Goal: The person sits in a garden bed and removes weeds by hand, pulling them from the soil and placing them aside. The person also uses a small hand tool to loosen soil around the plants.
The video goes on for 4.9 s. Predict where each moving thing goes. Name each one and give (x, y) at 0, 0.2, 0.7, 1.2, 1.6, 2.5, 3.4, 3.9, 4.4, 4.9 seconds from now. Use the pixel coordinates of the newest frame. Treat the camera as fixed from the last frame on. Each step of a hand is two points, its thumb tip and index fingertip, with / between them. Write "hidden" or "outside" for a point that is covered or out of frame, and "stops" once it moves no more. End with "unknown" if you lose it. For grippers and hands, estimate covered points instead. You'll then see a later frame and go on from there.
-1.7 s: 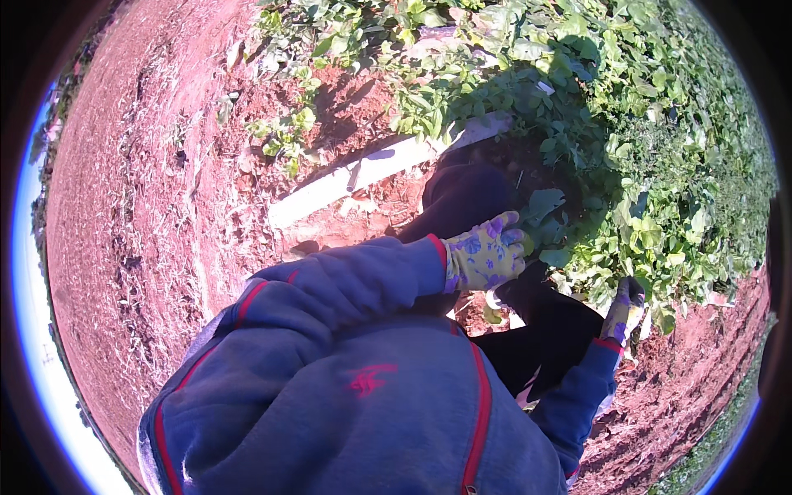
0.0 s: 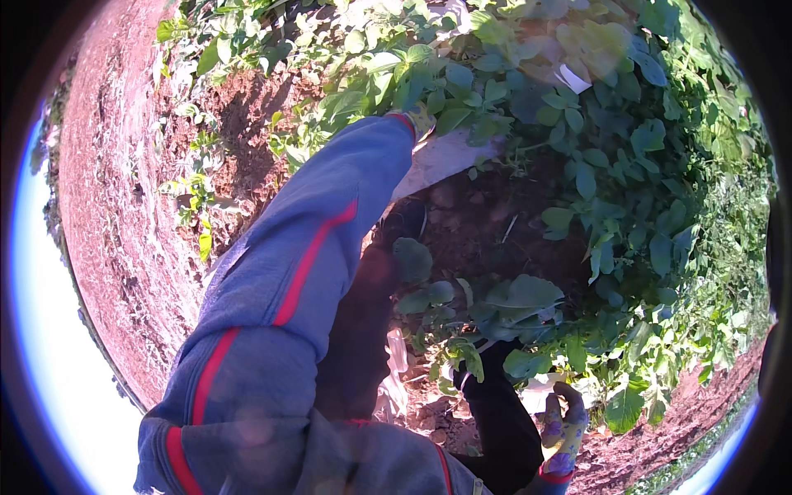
bunch of leafy weeds with roots: (359, 101) (360, 101) (344, 105) (347, 108) (340, 104) (307, 115) (357, 201) (353, 176) (294, 136) (357, 187)
left hand: (432, 128)/(429, 126) (424, 128)/(420, 127) (405, 130)/(403, 129) (401, 134)/(398, 134) (398, 131)/(395, 130) (366, 133)/(367, 129) (383, 141)/(384, 141) (398, 125)/(379, 119) (376, 150)/(369, 143) (388, 141)/(379, 143)

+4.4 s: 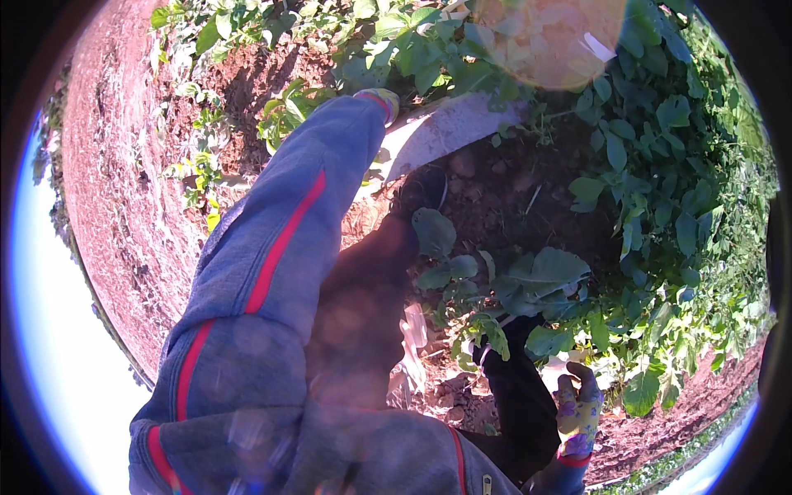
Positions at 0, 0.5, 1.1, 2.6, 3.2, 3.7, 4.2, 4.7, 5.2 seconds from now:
bunch of leafy weeds with roots: (299, 109) (368, 158) (340, 135) (296, 126) (338, 165) (293, 128) (302, 128) (356, 102) (365, 57)
left hand: (386, 120)/(379, 113) (399, 110)/(390, 112) (383, 79)/(372, 76) (361, 114)/(357, 108) (350, 129)/(350, 129) (359, 126)/(358, 128) (367, 133)/(367, 124) (406, 136)/(415, 128) (428, 78)/(437, 59)

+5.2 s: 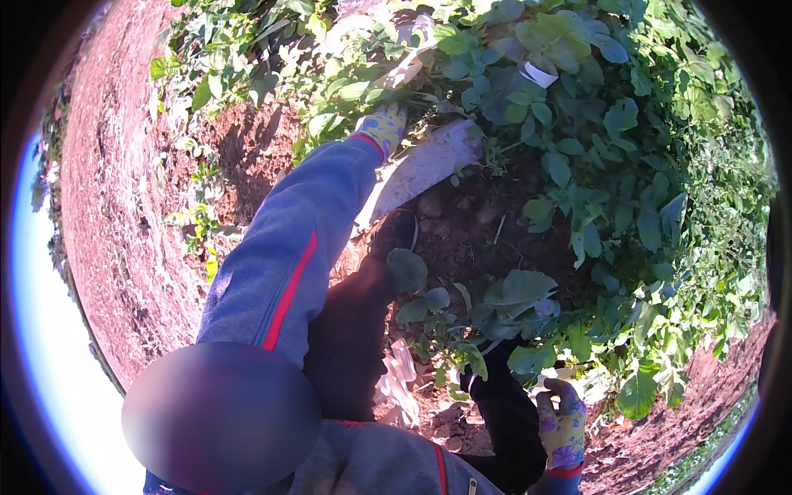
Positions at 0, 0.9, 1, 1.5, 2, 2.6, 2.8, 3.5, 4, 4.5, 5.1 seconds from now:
bunch of leafy weeds with roots: (344, 114) (355, 118) (356, 117) (361, 123) (306, 130) (352, 123) (346, 130) (298, 113) (308, 109) (300, 116) (303, 158)
left hand: (399, 129)/(407, 111) (414, 134)/(413, 130) (416, 133)/(413, 131) (414, 138)/(412, 137) (332, 82)/(319, 77) (406, 137)/(412, 108) (402, 137)/(399, 122) (353, 123)/(358, 113) (369, 111)/(369, 108) (351, 121)/(358, 117) (288, 130)/(288, 118)
right hand: (542, 397)/(548, 385) (543, 389)/(548, 378) (542, 390)/(548, 379) (541, 390)/(548, 378) (542, 389)/(549, 377) (542, 378)/(549, 368) (543, 376)/(551, 366) (545, 379)/(552, 368) (546, 377)/(552, 366) (546, 383)/(553, 370) (535, 402)/(542, 387)

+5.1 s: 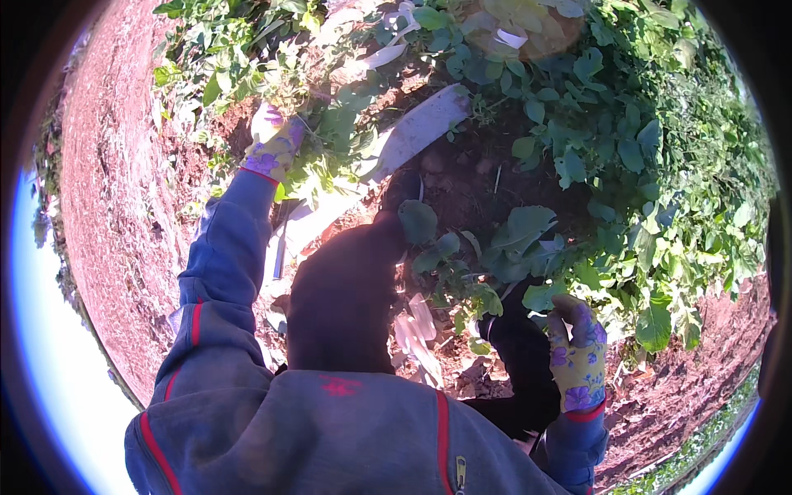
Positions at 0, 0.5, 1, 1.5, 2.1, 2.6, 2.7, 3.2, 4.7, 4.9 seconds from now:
bunch of leafy weeds with roots: (309, 134) (594, 260) (621, 320) (533, 448) (479, 447) hidden hidden hidden hidden hidden
left hand: (298, 103)/(296, 95) (587, 270)/(604, 233) (597, 297)/(622, 260) (586, 266)/(602, 232) (548, 229)/(572, 196) (487, 256)/(522, 229) (485, 270)/(516, 244) (475, 300)/(501, 277) (465, 290)/(487, 273) (470, 293)/(489, 274)
right hand: (553, 318)/(557, 301) (534, 308)/(652, 263) (612, 307)/(650, 278) (553, 438)/(562, 445) (572, 323)/(572, 316) (552, 281)/(555, 275) (548, 281)/(550, 274) (580, 259)/(580, 248) (539, 260)/(548, 249) (540, 269)/(548, 260)

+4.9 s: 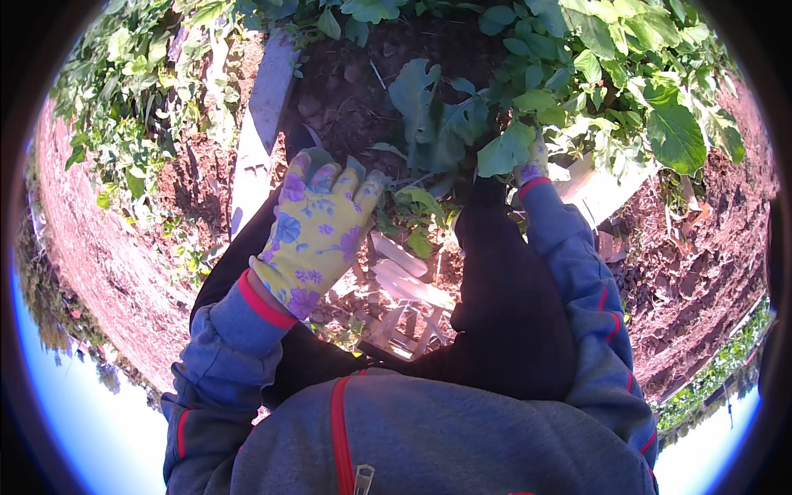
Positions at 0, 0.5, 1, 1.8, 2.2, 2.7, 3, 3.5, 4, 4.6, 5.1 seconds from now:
small handful of weeds: (526, 134) (477, 137) (497, 110) (498, 112) (497, 115) (461, 150) (472, 140) (492, 127) (552, 237) (627, 319) (627, 319)
left hand: (357, 213)/(370, 179) (359, 217)/(374, 178) (358, 220)/(374, 174) (358, 222)/(373, 176) (357, 222)/(373, 175) (346, 219)/(362, 178) (340, 213)/(347, 172) (345, 204)/(348, 171) (373, 204)/(384, 158) (389, 211)/(404, 168) (379, 219)/(398, 174)
right hand: (501, 138)/(508, 123) (453, 149)/(455, 136) (471, 124)/(475, 113) (448, 121)/(457, 108) (446, 129)/(458, 114) (451, 171)/(466, 152) (462, 143)/(475, 124) (472, 134)/(484, 115) (561, 233)/(564, 219) (604, 196)/(609, 183) (510, 126)/(517, 118)

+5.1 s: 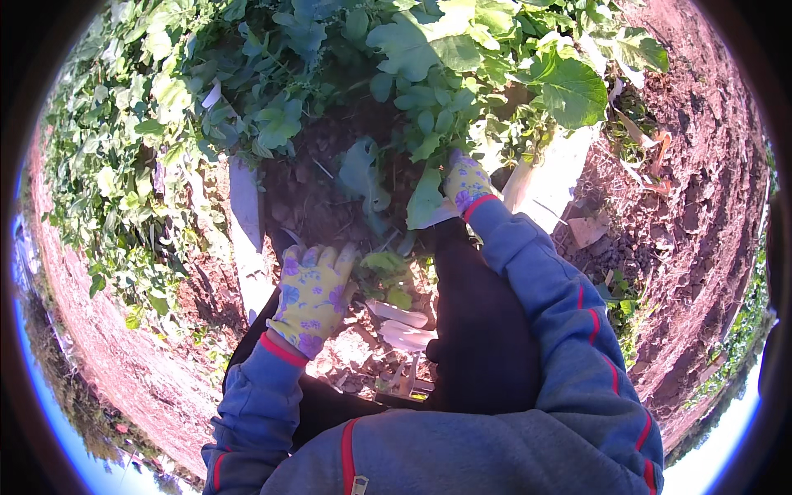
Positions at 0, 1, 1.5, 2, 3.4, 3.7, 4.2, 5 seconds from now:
clump of green weeds: (510, 130) (525, 130) (514, 140) (507, 149) (503, 195) (476, 203) (491, 169) (514, 184)
right hand: (447, 166)/(452, 155) (530, 133)/(535, 127) (516, 132)/(519, 132) (514, 142)/(508, 122) (513, 111)/(508, 107) (482, 199)/(484, 192) (495, 144)/(501, 143) (523, 165)/(520, 159)

